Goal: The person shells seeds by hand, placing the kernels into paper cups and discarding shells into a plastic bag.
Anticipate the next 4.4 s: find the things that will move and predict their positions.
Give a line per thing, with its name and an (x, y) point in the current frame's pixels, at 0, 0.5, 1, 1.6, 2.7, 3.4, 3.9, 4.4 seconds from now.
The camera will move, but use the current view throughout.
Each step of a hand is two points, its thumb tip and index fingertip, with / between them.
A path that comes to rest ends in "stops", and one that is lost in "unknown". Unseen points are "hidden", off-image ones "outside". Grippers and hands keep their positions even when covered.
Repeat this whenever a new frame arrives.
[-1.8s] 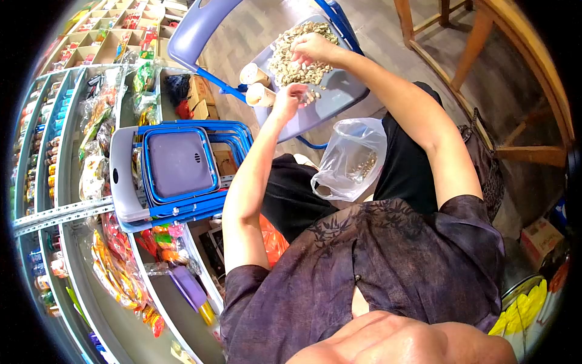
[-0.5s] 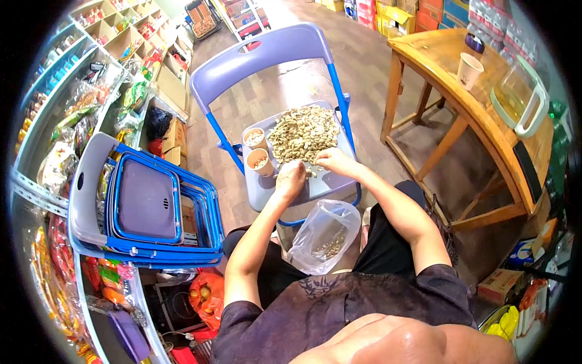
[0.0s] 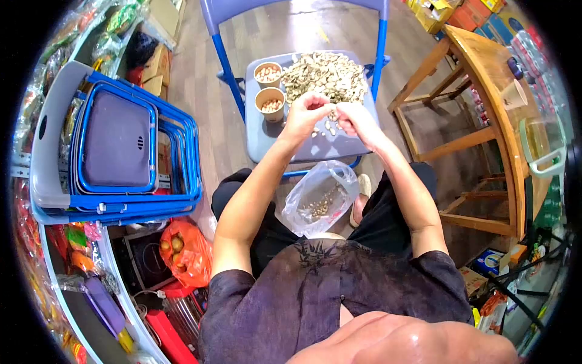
peanut pod: (335, 106) (329, 100) (329, 105) (325, 111) (320, 104) (324, 101) stops
left hand: (331, 108)/(329, 106) (326, 102)/(326, 98) (325, 108)/(323, 106) (322, 116)/(321, 113) (318, 100)/(322, 98) (320, 99)/(323, 97) stops
right hand: (341, 104)/(340, 120) (334, 100)/(328, 110) (331, 103)/(326, 117) (327, 109)/(326, 122) (332, 100)/(323, 108) (326, 102)/(321, 109) (325, 104)/(322, 105) (330, 104)/(326, 104)

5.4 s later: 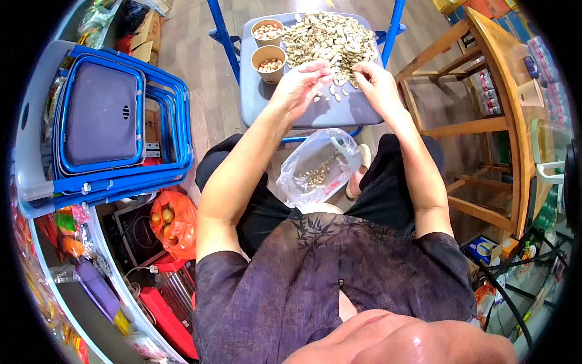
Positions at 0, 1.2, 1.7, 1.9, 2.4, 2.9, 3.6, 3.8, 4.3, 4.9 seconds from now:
peanut pod: (356, 73) (334, 72) (331, 70) (333, 71) hidden hidden hidden hidden hidden hidden
peanut pod: hidden hidden hidden hidden hidden (333, 89) (334, 71) (333, 71) stops
left hand: (320, 73)/(324, 65) (330, 76)/(332, 70) (328, 74)/(330, 70) (330, 74)/(332, 72) (329, 67)/(327, 65) (323, 65)/(322, 60) (333, 68)/(336, 70) (331, 72)/(336, 72) (331, 78)/(335, 72) (330, 80)/(332, 76)
right hand: (357, 76)/(356, 69) (336, 78)/(336, 75) (333, 75)/(330, 83) (337, 71)/(332, 84) (338, 77)/(341, 87) (335, 89)/(343, 96) (340, 70)/(339, 83) (337, 71)/(338, 86) (333, 75)/(332, 86) (336, 73)/(337, 88)

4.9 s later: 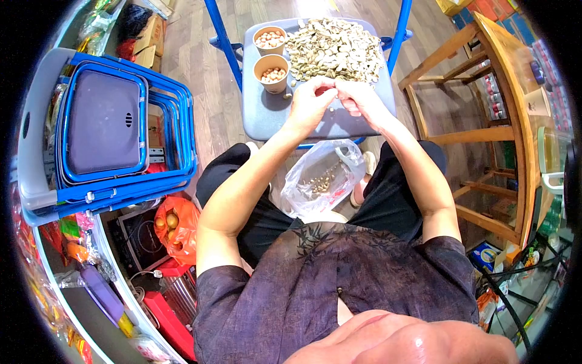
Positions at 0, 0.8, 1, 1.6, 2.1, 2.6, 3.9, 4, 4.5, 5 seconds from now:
peanut pod: (336, 86) (340, 84) (342, 86) (341, 93) (339, 99) (338, 89) (337, 82) (342, 82) (336, 83) (331, 76)
left hand: (335, 91)/(337, 87) (337, 89)/(338, 84) (338, 91)/(338, 87) (340, 95)/(339, 93) (335, 102)/(331, 101) (338, 85)/(346, 83) (328, 81)/(330, 76) (334, 83)/(334, 81) (334, 88)/(332, 86) (326, 80)/(329, 72)
right hand: (340, 84)/(341, 100) (344, 80)/(339, 94) (345, 80)/(342, 95) (345, 84)/(346, 100) (339, 98)/(340, 110) (351, 89)/(346, 96) (345, 77)/(339, 89) (346, 76)/(340, 88) (341, 80)/(341, 92) (337, 76)/(332, 87)

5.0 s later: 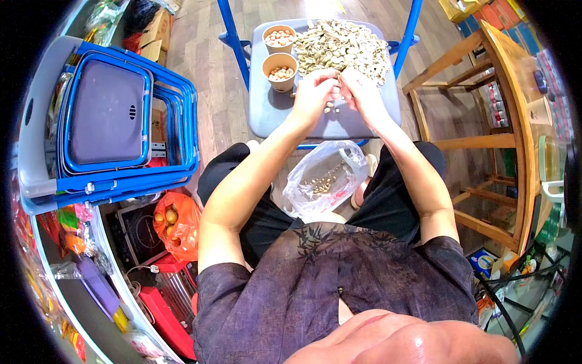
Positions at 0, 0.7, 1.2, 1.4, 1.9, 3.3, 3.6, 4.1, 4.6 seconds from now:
peanut pod: hidden hidden hidden hidden hidden (350, 84) (356, 81) stops
left hand: (334, 81)/(337, 73) (325, 81)/(333, 78) (336, 81)/(344, 82) (341, 82)/(347, 86) (340, 80)/(346, 82) (347, 90)/(348, 78) (357, 85)/(359, 79) stops
right hand: (345, 77)/(340, 88) (333, 86)/(342, 86) (344, 87)/(350, 86) (344, 92)/(350, 93) (348, 81)/(348, 87) (355, 82)/(347, 86) (367, 78)/(354, 88) (370, 76)/(355, 89) (368, 79)/(361, 89)

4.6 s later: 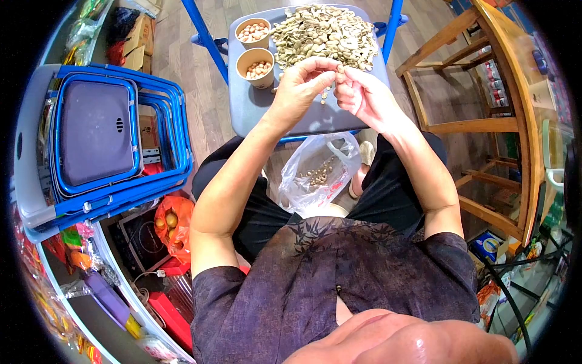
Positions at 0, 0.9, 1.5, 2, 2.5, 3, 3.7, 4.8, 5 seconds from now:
peanut pod: (340, 70) (334, 76) (340, 79) (333, 79) (331, 75) (330, 75) (330, 80) (333, 83) (335, 86)
left hand: (333, 75)/(339, 68) (332, 79)/(334, 71) (330, 79)/(339, 74) (334, 84)/(334, 74) (329, 82)/(330, 73) (326, 78)/(328, 73) (325, 84)/(331, 80) (333, 87)/(332, 82) (331, 89)/(328, 87)
right hand: (349, 67)/(342, 80) (338, 74)/(334, 89) (341, 82)/(342, 94) (336, 74)/(337, 88) (336, 73)/(331, 85) (338, 72)/(337, 86) (334, 79)/(333, 88) (336, 76)/(341, 93) (336, 82)/(341, 96)

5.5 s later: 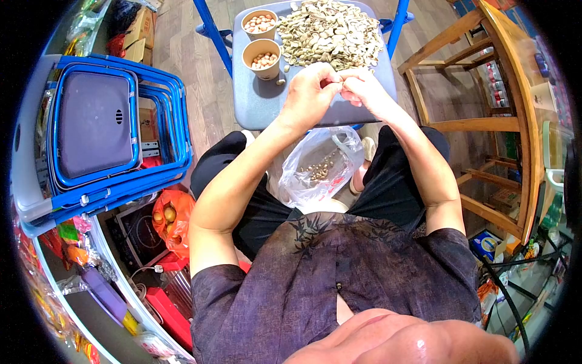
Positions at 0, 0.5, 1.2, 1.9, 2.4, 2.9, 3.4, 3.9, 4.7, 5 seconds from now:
peanut pod: (342, 82) (341, 71) (341, 70) (343, 68) (329, 66) hidden hidden hidden hidden hidden
peanut pod: hidden hidden hidden hidden hidden hidden (299, 95) (320, 67) (346, 65) (348, 66)
left hand: (337, 85)/(335, 83) (335, 69)/(341, 68) (341, 74)/(339, 69) (341, 73)/(340, 68) (329, 69)/(333, 66) (297, 62)/(309, 57) (267, 50)/(270, 47) (310, 72)/(312, 62) (345, 68)/(343, 63) (347, 70)/(345, 68)
right hand: (341, 81)/(340, 92) (349, 66)/(343, 78) (344, 64)/(339, 79) (351, 68)/(345, 78) (335, 65)/(329, 78) (331, 60)/(331, 72) (301, 100)/(303, 93) (328, 62)/(323, 70) (353, 62)/(346, 74) (355, 64)/(348, 79)

